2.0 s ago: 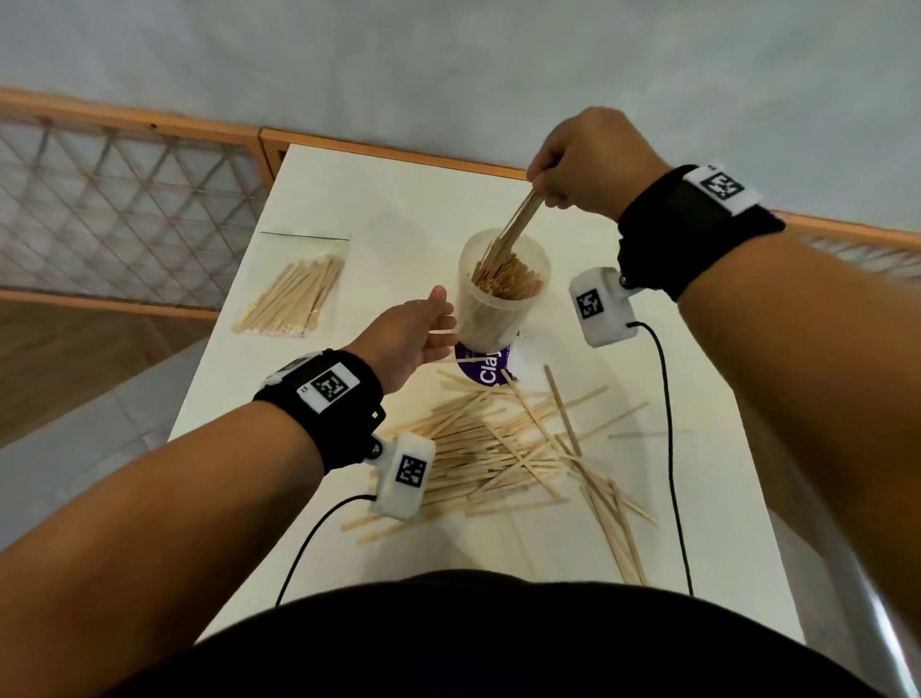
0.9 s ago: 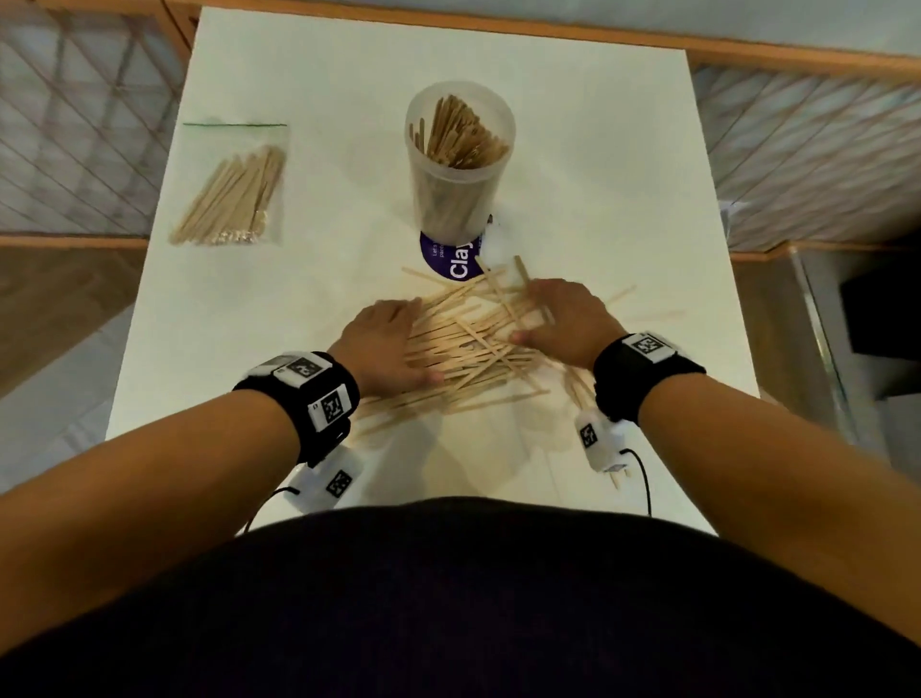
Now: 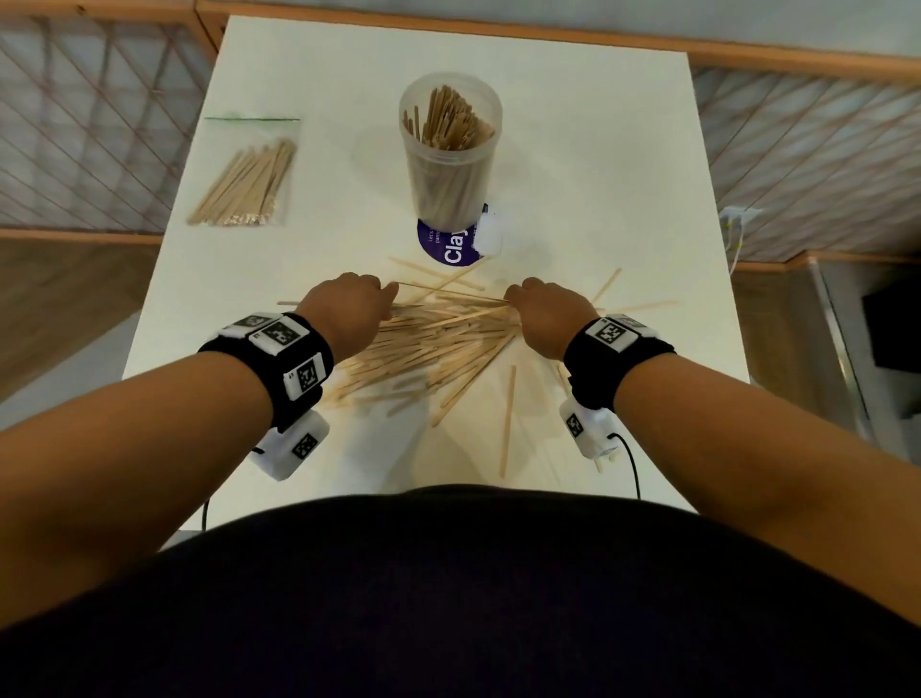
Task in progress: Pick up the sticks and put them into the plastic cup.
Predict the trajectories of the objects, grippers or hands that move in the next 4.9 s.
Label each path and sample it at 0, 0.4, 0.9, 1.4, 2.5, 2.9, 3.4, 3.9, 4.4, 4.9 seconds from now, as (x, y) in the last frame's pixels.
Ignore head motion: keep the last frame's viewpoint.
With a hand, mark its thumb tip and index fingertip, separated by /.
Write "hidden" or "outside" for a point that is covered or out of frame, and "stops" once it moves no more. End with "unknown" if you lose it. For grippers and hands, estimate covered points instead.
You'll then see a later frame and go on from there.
bunch of wooden sticks: (446, 302) (429, 286) (402, 172) (416, 40) (447, 67) outside (433, 71) (422, 106) (432, 74) (415, 94)
left hand: (377, 305)/(392, 280) (350, 292)/(344, 298) (384, 197)/(390, 225) (407, 29)/(429, 72) (427, 43)/(467, 133) (434, 91)/(469, 132) (410, 137)/(453, 125) (428, 167)/(445, 162) (416, 134)/(419, 177) (391, 119)/(422, 128)
right hand: (529, 313)/(512, 299) (549, 303)/(546, 306) (501, 239)/(496, 247) (439, 129)/(423, 179) outside/(432, 40) outside outside outside outside outside

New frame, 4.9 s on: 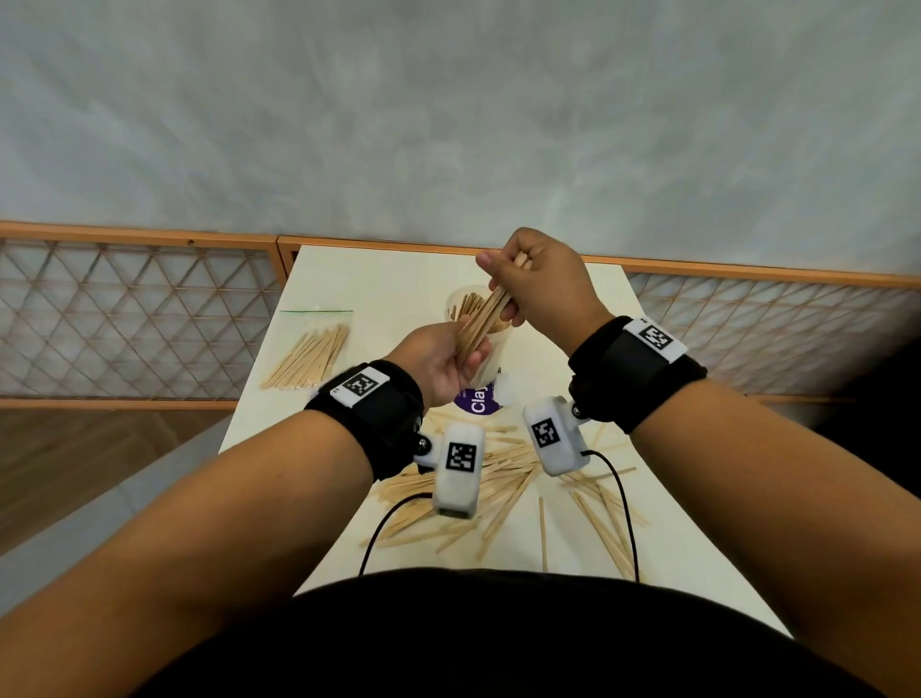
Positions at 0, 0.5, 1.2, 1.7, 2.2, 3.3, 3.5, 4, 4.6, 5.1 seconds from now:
bunch of wooden sticks: (489, 309) (518, 311) (495, 319) (467, 298) (466, 311) hidden hidden hidden hidden hidden
bunch of wooden sticks: hidden hidden hidden hidden hidden hidden hidden (475, 459) (455, 440) (463, 379)
loose pile of wooden sticks: (489, 478) (489, 478) (489, 478) (489, 478) (489, 478) (540, 455) (540, 451) (524, 449) (490, 457) (490, 457)
left hand: (466, 320)/(484, 325) (511, 325)/(523, 346) (485, 314)/(494, 352) (423, 365)/(425, 376) (448, 445)/(438, 427) (508, 529)/(473, 453) (491, 503)/(480, 454) (469, 464)/(471, 455) (437, 451)/(433, 456) (459, 393)/(479, 380)
right hand: (480, 250)/(502, 269) (517, 243)/(519, 273) (512, 291)/(507, 287) (477, 263)/(471, 268) (467, 284)/(464, 288) (548, 523)/(575, 461) (530, 503)/(547, 443) (559, 471)/(551, 469) (554, 466)/(538, 456) (538, 380)/(525, 390)

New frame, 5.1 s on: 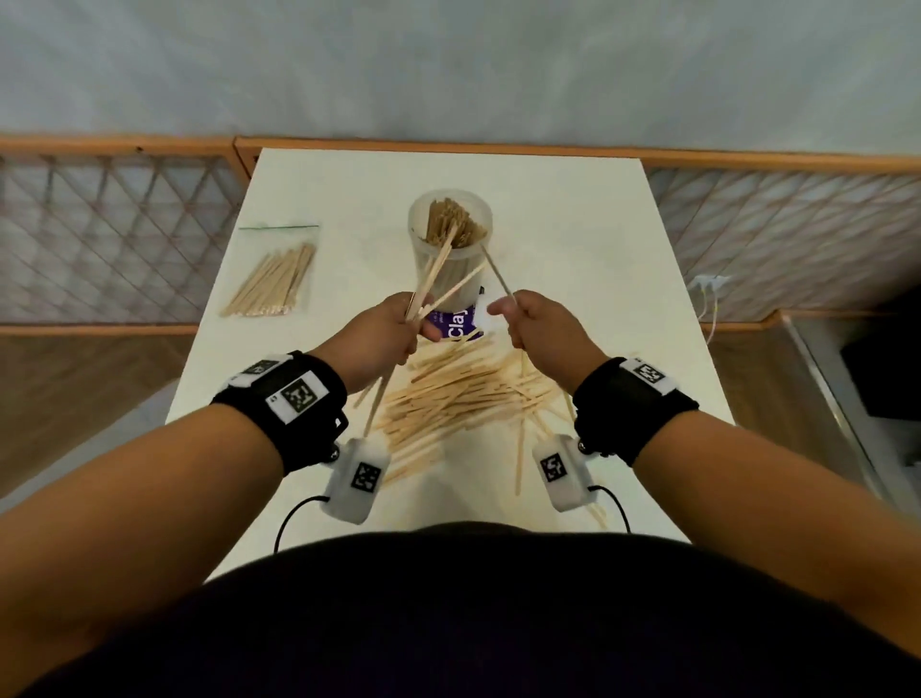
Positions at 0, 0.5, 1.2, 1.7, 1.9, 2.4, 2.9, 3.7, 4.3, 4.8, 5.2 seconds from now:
bunch of wooden sticks: (417, 302) (482, 244) (453, 232) (434, 204) (495, 123) (437, 217) (449, 202) (467, 205) (442, 234) hidden hidden
left hand: (414, 319)/(436, 303) (486, 266)/(499, 265) (394, 216)/(395, 181) (415, 178)/(391, 140) (383, 195)/(420, 215) (412, 259)/(451, 265) (428, 239)/(450, 260) (449, 319)/(437, 319) (412, 393)/(418, 386) (410, 393)/(415, 387) (403, 383)/(409, 368)
right hand: (506, 301)/(493, 313) (498, 193)/(484, 220) (420, 237)/(437, 250) (431, 199)/(432, 227) (485, 84)/(470, 117) (428, 123)/(416, 99) (455, 143)/(443, 148) (499, 153)/(496, 148) (455, 219)/(449, 226) (491, 198)/(475, 191) (502, 400)/(500, 346)

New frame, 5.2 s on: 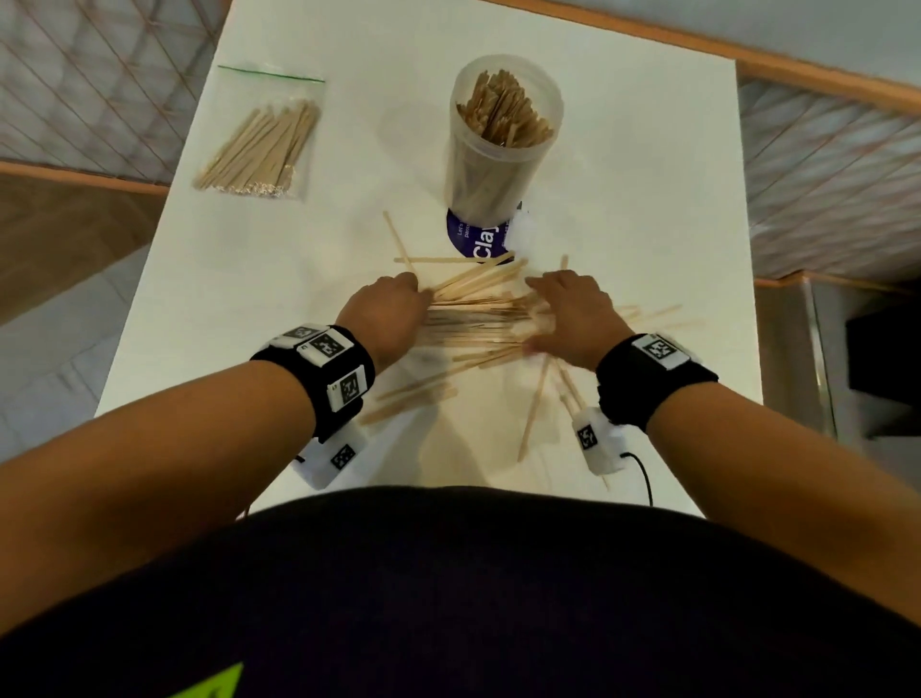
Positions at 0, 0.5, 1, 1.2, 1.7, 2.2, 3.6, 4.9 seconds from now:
bunch of wooden sticks: (449, 288) (446, 285) (442, 235) (526, 198) (599, 36) (586, 99) (524, 114) hidden
left hand: (418, 309)/(424, 291) (388, 297)/(413, 264) (408, 249)/(414, 274) (491, 216)/(504, 249) (482, 129)/(555, 177) (561, 132)/(572, 200) (444, 343)/(455, 254) (431, 241)/(441, 255)
right hand: (525, 344)/(532, 281) (543, 320)/(537, 318) (522, 246)/(518, 261) (508, 176)/(486, 188) outside outside (552, 65)/(536, 78) (537, 219)/(543, 188)

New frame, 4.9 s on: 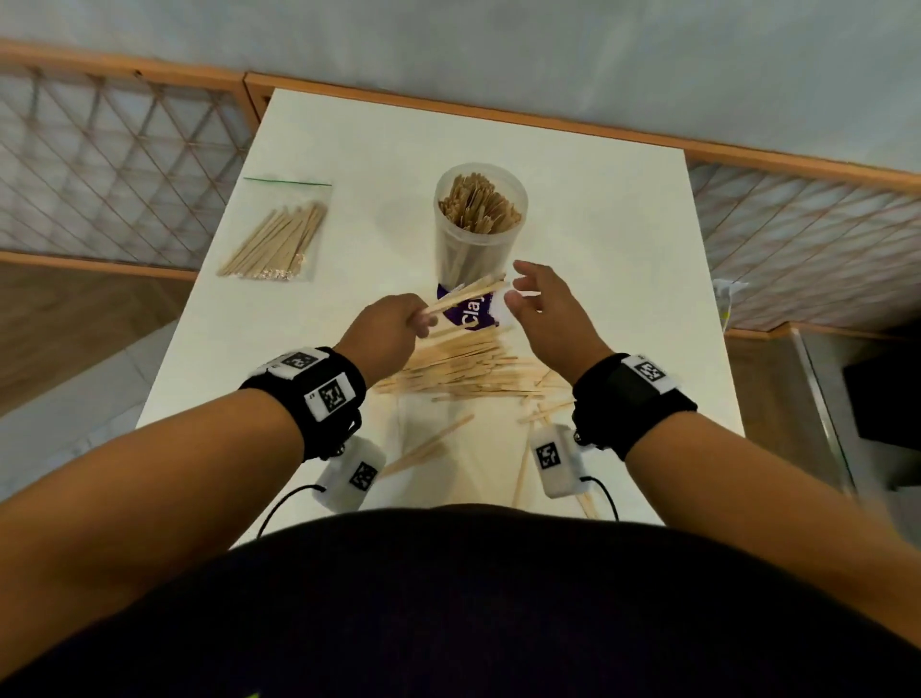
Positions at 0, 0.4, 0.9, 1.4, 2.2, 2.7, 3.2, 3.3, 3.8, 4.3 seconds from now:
bunch of wooden sticks: (455, 298) (492, 271) (524, 181) (487, 241) (496, 263) (520, 187) (482, 220) (477, 226) hidden hidden
bunch of wooden sticks: hidden hidden hidden hidden hidden hidden (439, 346) (438, 346) (436, 346) (478, 281)
left hand: (419, 312)/(429, 324) (473, 290)/(492, 307) (433, 237)/(486, 295) (463, 243)/(489, 289) (472, 267)/(485, 303) (445, 377)/(433, 331) (420, 380)/(423, 345) (421, 375)/(422, 353) (410, 354)/(411, 360) (453, 313)/(456, 323)
right hand: (509, 291)/(514, 265) (529, 202)/(507, 198) (566, 58)/(541, 44) (522, 157)/(510, 163) (525, 222)/(521, 214) (547, 121)/(547, 126) (495, 212)/(486, 215) (491, 219)/(483, 223) (524, 211)/(526, 220) (539, 202)/(540, 177)

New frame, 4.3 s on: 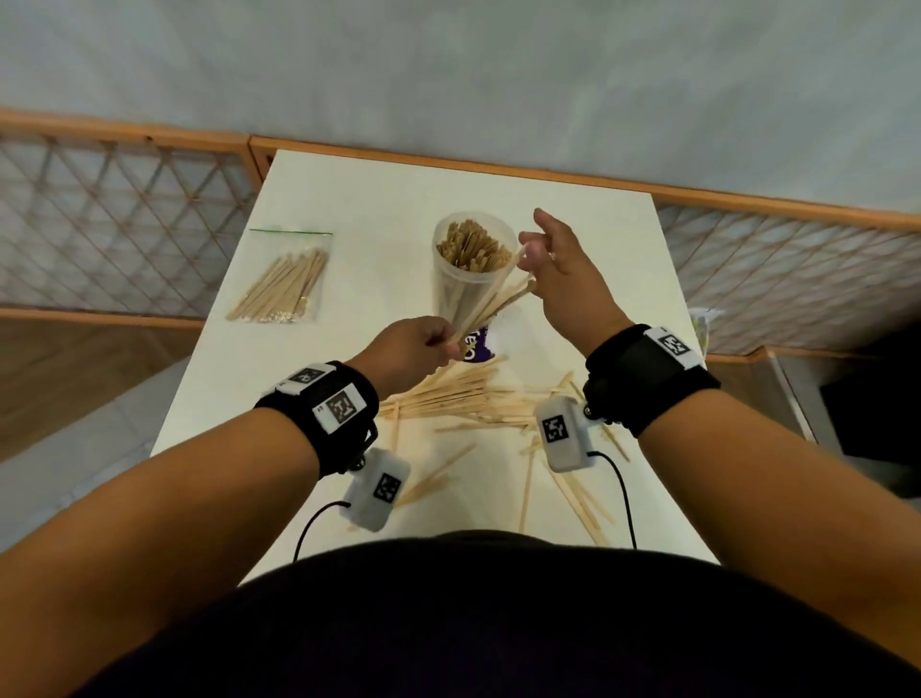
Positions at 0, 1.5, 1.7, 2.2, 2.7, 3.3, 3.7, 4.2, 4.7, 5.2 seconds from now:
bunch of wooden sticks: (478, 314) (520, 245) (513, 250) (522, 260) (521, 214) (481, 265) hidden hidden hidden hidden
bunch of wooden sticks: hidden hidden hidden hidden hidden (449, 379) (451, 375) (478, 316) (510, 286) (574, 217)
left hand: (456, 344)/(458, 353) (501, 268)/(502, 308) (502, 268)/(512, 288) (503, 281)/(501, 320) (472, 336)/(457, 346) (430, 397)/(425, 378) (421, 379)/(419, 382) (451, 347)/(455, 356) (525, 292)/(525, 317) (446, 286)/(498, 335)
right hand: (530, 242)/(529, 221) (545, 159)/(525, 186) (533, 178)/(517, 207) (548, 236)/(539, 227) (561, 159)/(556, 157) (487, 252)/(483, 260) (507, 227)/(514, 241) (525, 261)/(521, 248) (537, 190)/(533, 187) outside/(684, 87)

